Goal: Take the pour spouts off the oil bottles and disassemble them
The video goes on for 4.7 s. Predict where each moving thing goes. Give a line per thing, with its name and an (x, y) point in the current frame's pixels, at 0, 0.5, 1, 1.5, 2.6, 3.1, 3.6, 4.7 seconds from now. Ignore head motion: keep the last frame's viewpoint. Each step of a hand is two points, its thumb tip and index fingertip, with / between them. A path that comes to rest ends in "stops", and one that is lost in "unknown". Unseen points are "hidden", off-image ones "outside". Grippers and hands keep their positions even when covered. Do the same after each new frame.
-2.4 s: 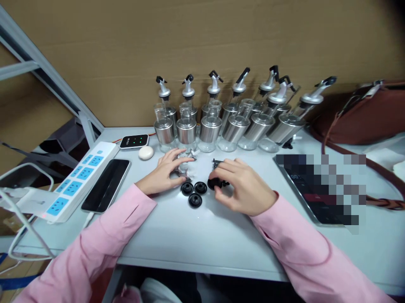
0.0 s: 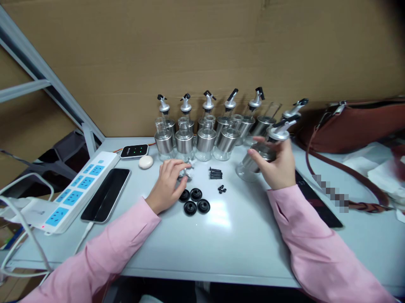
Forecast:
glass oil bottle with steel sleeve: hidden (244, 181) (245, 181) (242, 180) (251, 149) (248, 141) stops
silver pour spout: hidden (213, 188) (214, 190) (211, 191) (206, 193) (204, 195) (191, 194) (195, 206)
black spout lever: hidden hidden (201, 193) (193, 187) (194, 192) (196, 190) (198, 191) (203, 195)
left hand: (185, 176)/(191, 167) (206, 198)/(195, 187) (208, 198)/(202, 197) (201, 187)/(197, 202) (197, 193)/(195, 196) (199, 193)/(194, 194) (201, 194)/(191, 193) (200, 201)/(197, 209)

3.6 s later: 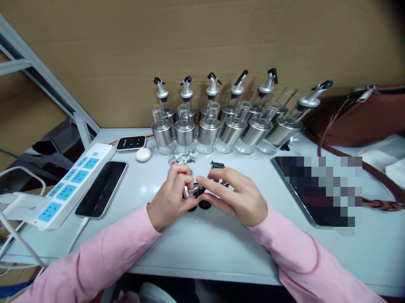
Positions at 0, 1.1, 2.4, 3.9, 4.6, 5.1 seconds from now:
silver pour spout: (191, 193) (195, 207) (191, 205) (193, 189) (195, 184) (195, 184)
black spout lever: (199, 190) (204, 194) (218, 173) (216, 168) stops
tiny black spout cap: hidden hidden hidden (205, 185) (219, 180) (225, 178)
left hand: (201, 191)/(191, 190) (201, 198)/(197, 207) (198, 199)/(197, 202) (199, 190)/(200, 185) (194, 184)/(198, 184) (194, 185)/(198, 185)
right hand: (203, 193)/(198, 180) (201, 195)/(209, 204) (225, 174)/(222, 178) (208, 185)/(205, 185) (231, 169)/(235, 176) (232, 176)/(222, 179)

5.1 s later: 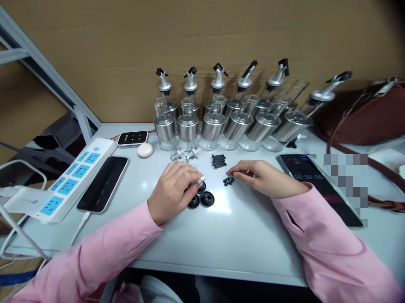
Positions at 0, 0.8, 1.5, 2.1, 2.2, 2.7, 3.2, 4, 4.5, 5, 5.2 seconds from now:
silver pour spout: (199, 181) (200, 182) (200, 181) (200, 181) (201, 181) (202, 181) (206, 177) (203, 194) (202, 193) (185, 184) (174, 157)
round black stopper: hidden hidden hidden hidden hidden hidden hidden (210, 195) (212, 196) (208, 198) (226, 173)
tiny black spout cap: (229, 175) (232, 176) (222, 181) (227, 182) (227, 182) hidden hidden hidden hidden hidden hidden
left hand: (198, 182)/(202, 182) (199, 182)/(203, 181) (199, 183)/(203, 181) (200, 184)/(204, 183) (200, 184)/(204, 183) (203, 183)/(205, 180) (201, 182)/(205, 180) (203, 192)/(190, 197) (203, 186)/(181, 196) (184, 164)/(165, 181) (172, 149)/(167, 163)
right hand: (236, 173)/(226, 176) (234, 177)/(232, 180) (224, 180)/(224, 183) (224, 177)/(230, 183) (224, 175)/(231, 182) (223, 161)/(221, 167) (208, 180)/(208, 174) (210, 192)/(219, 192) (206, 200)/(224, 202) (221, 195)/(224, 214) (229, 182)/(230, 187)

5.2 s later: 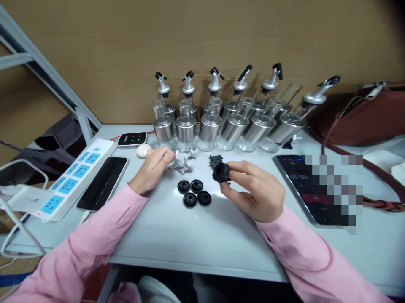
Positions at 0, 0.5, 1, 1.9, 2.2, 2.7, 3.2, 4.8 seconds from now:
glass oil bottle with steel sleeve: (286, 129) (286, 129) (286, 129) (286, 129) (286, 129) (295, 125) (263, 184) hidden
silver pour spout: (171, 158) (177, 156) (179, 162) (179, 161) (179, 161) hidden hidden hidden
silver pour spout: (315, 97) (315, 97) (315, 97) (315, 97) (315, 97) (355, 95) (250, 179) (199, 189)
round black stopper: (221, 173) (211, 175) (207, 184) (205, 190) stops
black spout lever: (330, 81) (330, 81) (330, 81) (330, 81) (330, 81) (384, 80) (238, 175) (192, 183)
left hand: (169, 150)/(165, 164) (180, 155)/(178, 152) (189, 168)/(191, 154) (187, 168)/(190, 153) (186, 167)/(188, 151) (183, 162)/(185, 149) (190, 188)/(192, 177) (188, 186)/(190, 183)
right hand: (223, 182)/(224, 186) (211, 183)/(211, 177) (210, 186)/(203, 184) (178, 208)/(173, 187) (254, 135)/(278, 112) (321, 102)/(324, 91) (239, 182)/(235, 161) unknown

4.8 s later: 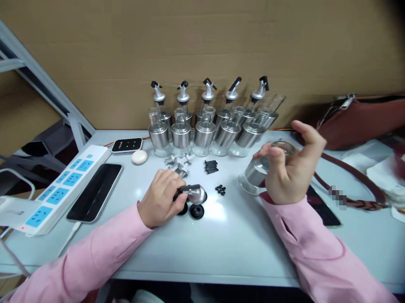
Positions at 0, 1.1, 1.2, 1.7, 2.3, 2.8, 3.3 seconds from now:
silver pour spout: (196, 194) (194, 191) (191, 187) (182, 182) (192, 195) (196, 201) (189, 199)
black spout lever: (189, 189) (190, 189) (187, 190) (179, 172) (199, 189) (204, 190) (199, 193)
left hand: (185, 192)/(187, 188) (184, 189)/(189, 188) (183, 188)/(188, 187) (177, 175)/(180, 174) (204, 203)/(195, 201) (207, 214)/(198, 206) (198, 206)/(188, 207)

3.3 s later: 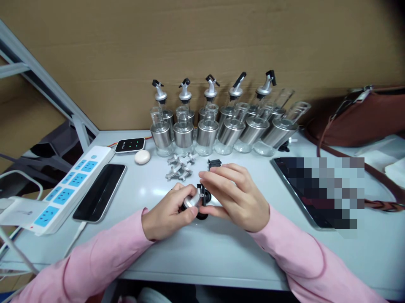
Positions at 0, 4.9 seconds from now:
silver pour spout: (192, 200) (182, 195)
left hand: (202, 207)/(191, 208) (188, 197)/(181, 201)

